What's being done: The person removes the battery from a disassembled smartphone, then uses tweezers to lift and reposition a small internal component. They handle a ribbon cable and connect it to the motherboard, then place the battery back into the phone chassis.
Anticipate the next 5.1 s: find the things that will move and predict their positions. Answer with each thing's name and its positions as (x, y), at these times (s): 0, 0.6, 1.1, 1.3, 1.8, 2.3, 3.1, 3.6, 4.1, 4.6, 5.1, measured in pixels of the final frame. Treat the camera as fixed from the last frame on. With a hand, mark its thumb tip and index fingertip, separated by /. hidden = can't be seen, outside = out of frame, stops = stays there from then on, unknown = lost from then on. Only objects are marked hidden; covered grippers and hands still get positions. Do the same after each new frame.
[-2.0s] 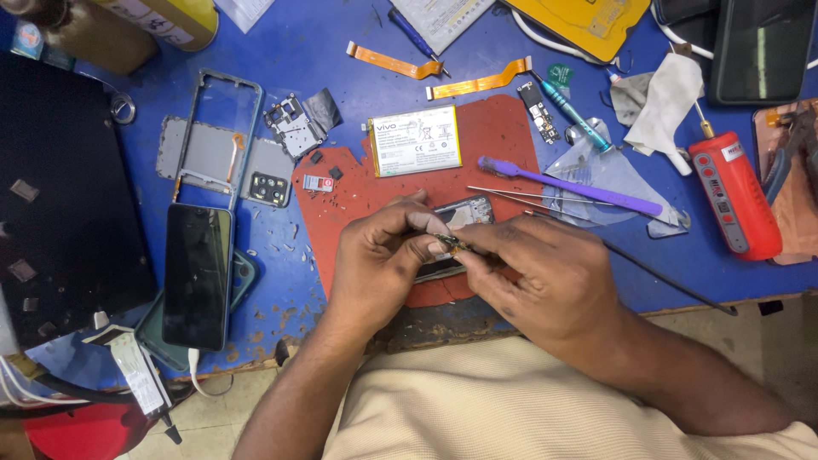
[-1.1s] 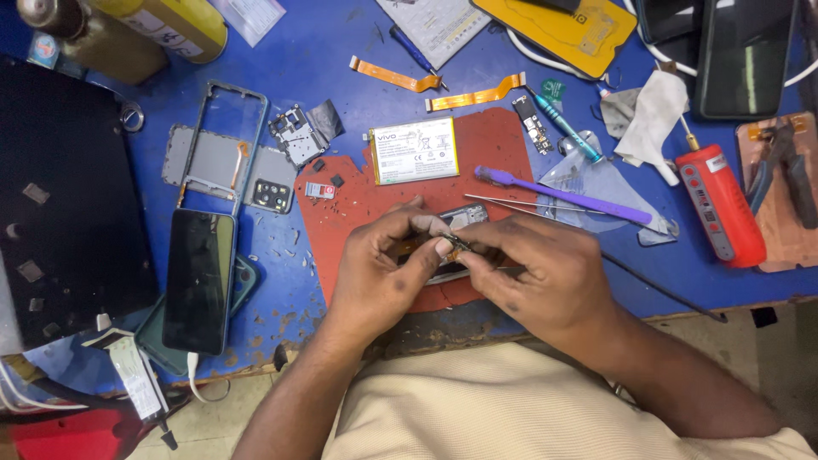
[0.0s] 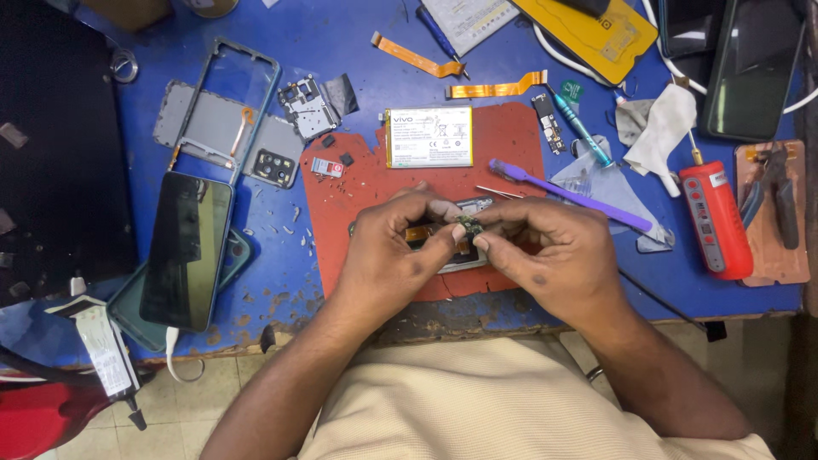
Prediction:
small green circuit board: (470, 227) (464, 227) (471, 218) (473, 216) (464, 241) (493, 222) stops
white Vivo phone battery: (429, 137) (429, 137) (429, 137) (429, 137) (429, 137) (429, 137) (460, 186) (450, 249) (444, 238) (443, 232) (450, 231)
left hand: (458, 231)/(459, 220) (453, 228)/(453, 222) (457, 218)/(451, 212) (461, 223)/(454, 214) (454, 239)/(446, 235) (377, 206)/(371, 178) (456, 217)/(471, 151) (420, 290)/(405, 221) (392, 282)/(375, 225) (393, 276)/(385, 221) (402, 271)/(394, 215)
right hand: (485, 241)/(481, 216) (480, 237)/(479, 213) (488, 229)/(482, 207) (488, 229)/(481, 205) (482, 244)/(477, 222) (520, 218)/(522, 177) (502, 231)/(499, 173) (492, 276)/(474, 228) (472, 275)/(447, 235) (466, 275)/(442, 231) (490, 252)/(474, 216)

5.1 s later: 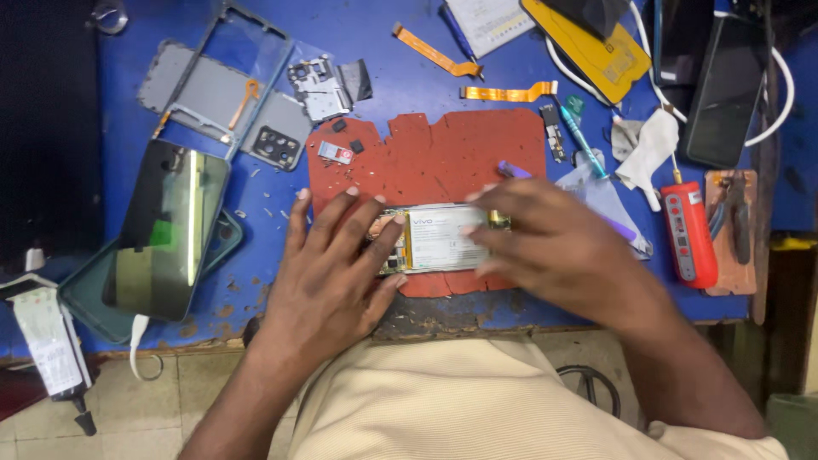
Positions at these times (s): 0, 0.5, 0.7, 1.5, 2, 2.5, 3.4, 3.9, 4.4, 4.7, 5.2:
black USB cable: (594, 243) (594, 243) (534, 220) (504, 247) (497, 247) (496, 246) (581, 271) stops
left hand: (396, 279)/(393, 221) (419, 280)/(417, 214) (415, 275)/(419, 205) (487, 259)/(493, 202) (486, 258)/(487, 206) (484, 258)/(484, 205) (479, 260)/(486, 204) (439, 268)/(444, 224) (393, 280)/(392, 247) (378, 277)/(378, 249) (386, 267)/(392, 242)
right hand: (490, 261)/(480, 224) (635, 204)/(639, 186) (558, 240)/(569, 221) (530, 262)/(531, 251) (520, 261)/(521, 251) (520, 260)/(519, 251) (547, 243)/(553, 234) (674, 108)/(763, 56) unknown

